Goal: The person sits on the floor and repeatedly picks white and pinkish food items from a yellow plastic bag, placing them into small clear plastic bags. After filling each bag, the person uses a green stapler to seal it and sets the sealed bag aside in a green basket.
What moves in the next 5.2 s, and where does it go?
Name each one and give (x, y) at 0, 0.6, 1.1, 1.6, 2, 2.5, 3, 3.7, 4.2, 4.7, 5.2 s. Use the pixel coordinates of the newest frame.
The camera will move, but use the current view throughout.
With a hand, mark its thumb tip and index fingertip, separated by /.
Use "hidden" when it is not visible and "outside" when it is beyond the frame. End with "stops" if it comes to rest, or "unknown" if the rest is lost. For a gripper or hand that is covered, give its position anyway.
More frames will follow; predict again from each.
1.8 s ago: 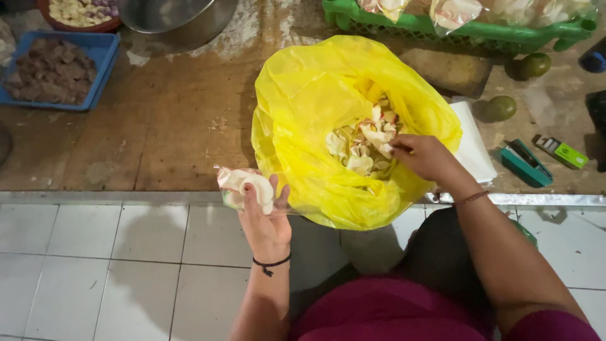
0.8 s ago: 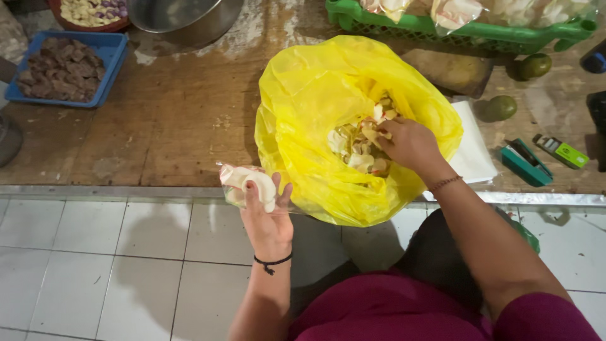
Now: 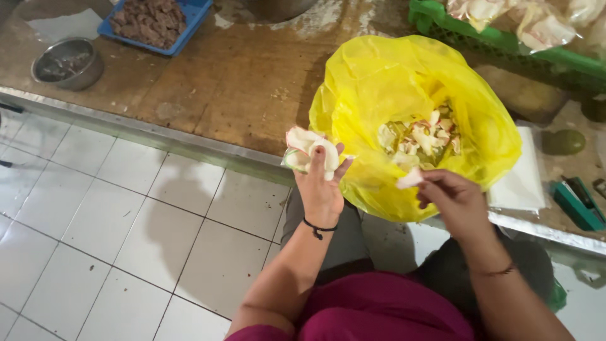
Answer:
small clear plastic bag of crackers: (312, 153) (353, 174) (350, 175) (344, 173) (348, 177) (341, 173) (339, 166) (346, 173) (371, 202) (338, 174) (389, 146)
white pink-edged cracker: (410, 178) (383, 180) (373, 177) (367, 174) (371, 175) (363, 171) (353, 161) hidden hidden hidden hidden
left hand: (319, 148)/(310, 137) (366, 175)/(344, 151) (361, 180)/(341, 158) (362, 184)/(314, 153) (370, 191)/(318, 156) (360, 183)/(332, 159) (354, 174)/(337, 154) (366, 195)/(376, 173) (373, 219)/(382, 192) (341, 168)/(346, 152) (397, 146)/(402, 126)
right hand: (426, 187)/(421, 179) (398, 186)/(388, 186) (388, 184)/(381, 188) (377, 194)/(367, 186) (384, 188)/(378, 193) (383, 197)/(373, 181) (373, 225)/(372, 180) (398, 192)/(383, 189) (397, 189)/(403, 185) (427, 138)/(424, 133) (461, 148)/(458, 141)

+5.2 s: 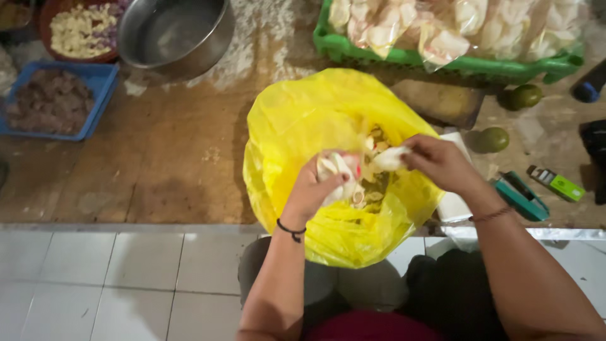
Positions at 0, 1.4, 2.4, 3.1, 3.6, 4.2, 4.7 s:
small clear plastic bag of crackers: (337, 176) (380, 202) (381, 202) (369, 196) (362, 188) (300, 182) (298, 180)
white cracker: (390, 158) (407, 201) (379, 202) (366, 200) (362, 189) hidden hidden
left hand: (345, 175)/(344, 153) (389, 219)/(380, 188) (393, 221)/(381, 188) (368, 178)/(380, 164) (376, 213)/(368, 170) (316, 188)/(298, 158) (318, 191)/(299, 166)
right hand: (406, 156)/(402, 150) (426, 190)/(419, 186) (391, 201)/(398, 195) (400, 205)/(382, 191) (386, 197)/(370, 184) (400, 161)/(393, 150) (370, 182)/(373, 169)

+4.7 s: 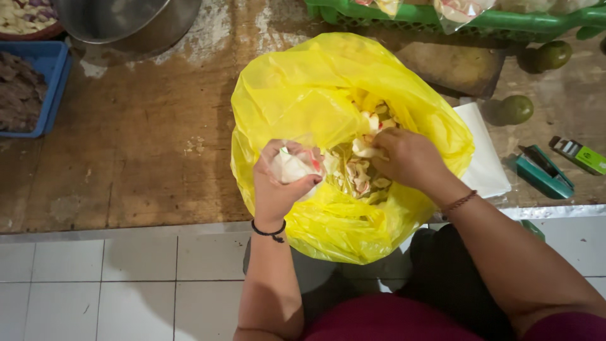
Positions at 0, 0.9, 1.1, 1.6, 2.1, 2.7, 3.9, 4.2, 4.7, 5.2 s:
small clear plastic bag of crackers: (295, 166) (324, 162) (350, 169) (381, 195) (381, 203) (374, 196) (363, 192) (365, 188) (368, 184) (321, 164)
white cracker: hidden hidden (443, 130) (414, 200) (398, 207) (385, 201) (368, 198) (369, 193) hidden hidden
left hand: (318, 176)/(295, 150) (345, 177)/(333, 154) (363, 191)/(348, 164) (385, 221)/(379, 182) (382, 232)/(386, 189) (375, 228)/(379, 181) (369, 213)/(370, 180) (374, 209)/(370, 181) (386, 208)/(376, 171) (336, 180)/(325, 154)
right hand: (372, 160)/(375, 145) (376, 157)/(377, 150) (451, 152)/(472, 127) (439, 201)/(423, 192) (424, 198)/(417, 195) (408, 200)/(403, 192) (389, 200)/(381, 195) (397, 202)/(386, 189) (394, 199)/(386, 189) (420, 137)/(413, 130)

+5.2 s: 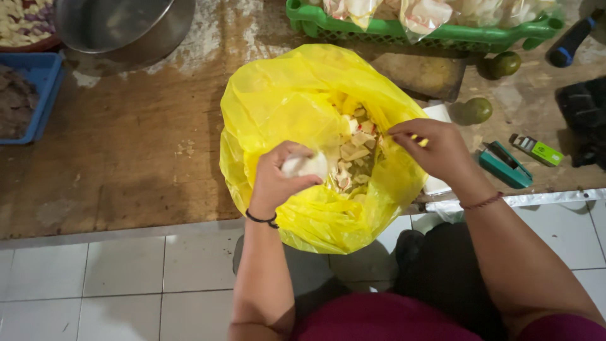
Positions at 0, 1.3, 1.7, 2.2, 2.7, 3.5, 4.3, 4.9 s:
small clear plastic bag of crackers: (307, 166) (341, 172) (352, 172) (360, 171) (353, 177) (348, 171) (346, 170) (353, 159)
white cracker: hidden (415, 139) (388, 160) (367, 170) (353, 177) (345, 171) (346, 170) (354, 192)
left hand: (321, 180)/(310, 156) (354, 187)/(339, 161) (364, 187)/(349, 161) (371, 189)/(352, 160) (372, 201)/(353, 165) (365, 183)/(349, 160) (363, 177)/(356, 160) (328, 157)/(369, 141)
right hand: (397, 139)/(391, 133) (430, 140)/(422, 140) (409, 152)/(398, 162) (387, 160)/(393, 180) (373, 176)/(387, 193) (369, 162)/(363, 166) (360, 176)/(358, 169) (382, 200)/(376, 199)

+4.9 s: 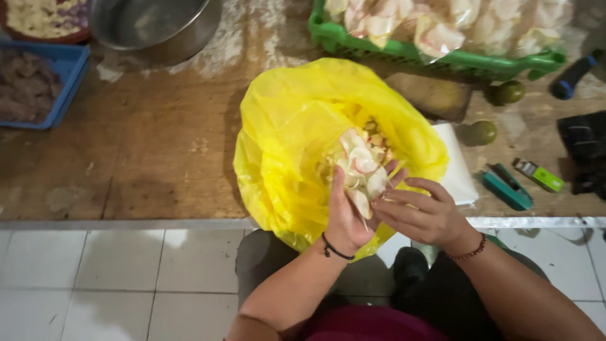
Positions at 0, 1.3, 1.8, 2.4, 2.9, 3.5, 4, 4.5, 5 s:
small clear plastic bag of crackers: (360, 170) (280, 157) (280, 154) (263, 150) (254, 150) (267, 147) (276, 148) (275, 147) (287, 148)
white cracker: (377, 181) (303, 168) (306, 165) (292, 161) (284, 161) (295, 155) (304, 152) (301, 151) (313, 151)
white cracker: (359, 203) (297, 193) (300, 189) (288, 186) (280, 186) (294, 179) (305, 174) (302, 172) (314, 174)
white pink-edged cracker: hidden hidden hidden hidden hidden (360, 160) (341, 174) (344, 171) (345, 164)
left hand: (335, 166)/(376, 154) (274, 161)/(286, 142) (280, 159)/(290, 141) (264, 157)/(276, 139) (255, 159)/(264, 138) (268, 152)/(276, 134) (276, 149)/(285, 133) (273, 148)/(285, 133) (287, 150)/(297, 134)
right hand: (386, 212)/(380, 211) (363, 187)/(356, 176) (376, 180)/(380, 169) (350, 199)/(338, 191) (327, 177)/(319, 165) (376, 169)/(371, 158) (352, 179)/(344, 174) (355, 177)/(347, 172) (356, 173)/(357, 160)

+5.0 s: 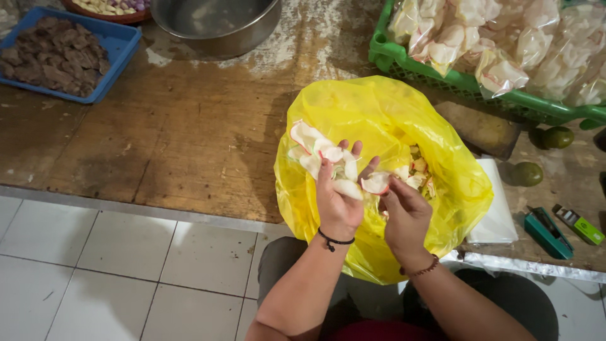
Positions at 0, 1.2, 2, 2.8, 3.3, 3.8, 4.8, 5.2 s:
small clear plastic bag of crackers: (324, 158) (334, 158) (330, 158) (345, 160) (285, 153) (290, 155) stops
white pink-edged cracker: (376, 183) (365, 178) (358, 180) (372, 178) (323, 170) (327, 176) stops
left hand: (324, 160)/(335, 145) (358, 167)/(339, 144) (350, 164)/(338, 145) (370, 172)/(360, 149) (314, 155)/(301, 135) (321, 165)/(300, 141) stops
right hand: (386, 193)/(389, 180) (373, 192)/(373, 191) (387, 194)/(379, 187) (388, 191)/(387, 190) (429, 173)/(424, 167) (398, 204)/(403, 189) (401, 203)/(400, 195) (397, 214)/(390, 203)

